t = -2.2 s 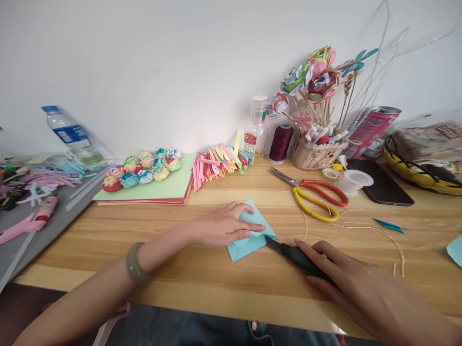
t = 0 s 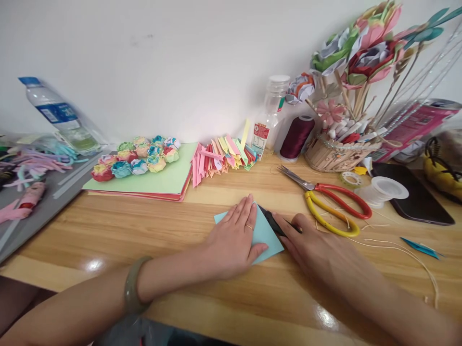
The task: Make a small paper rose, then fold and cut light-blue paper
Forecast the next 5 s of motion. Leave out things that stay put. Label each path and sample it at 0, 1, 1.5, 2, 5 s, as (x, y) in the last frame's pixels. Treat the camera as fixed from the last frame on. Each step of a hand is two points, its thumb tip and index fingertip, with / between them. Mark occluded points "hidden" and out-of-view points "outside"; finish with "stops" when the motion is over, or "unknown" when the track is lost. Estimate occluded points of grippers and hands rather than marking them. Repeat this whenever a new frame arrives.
dark green utility knife: (279, 228) (302, 217) (302, 217) (302, 217) (291, 286)
stack of light-blue paper sheets: hidden hidden hidden outside (449, 266)
right hand: (295, 235)/(274, 217) (270, 232)/(265, 214) unknown

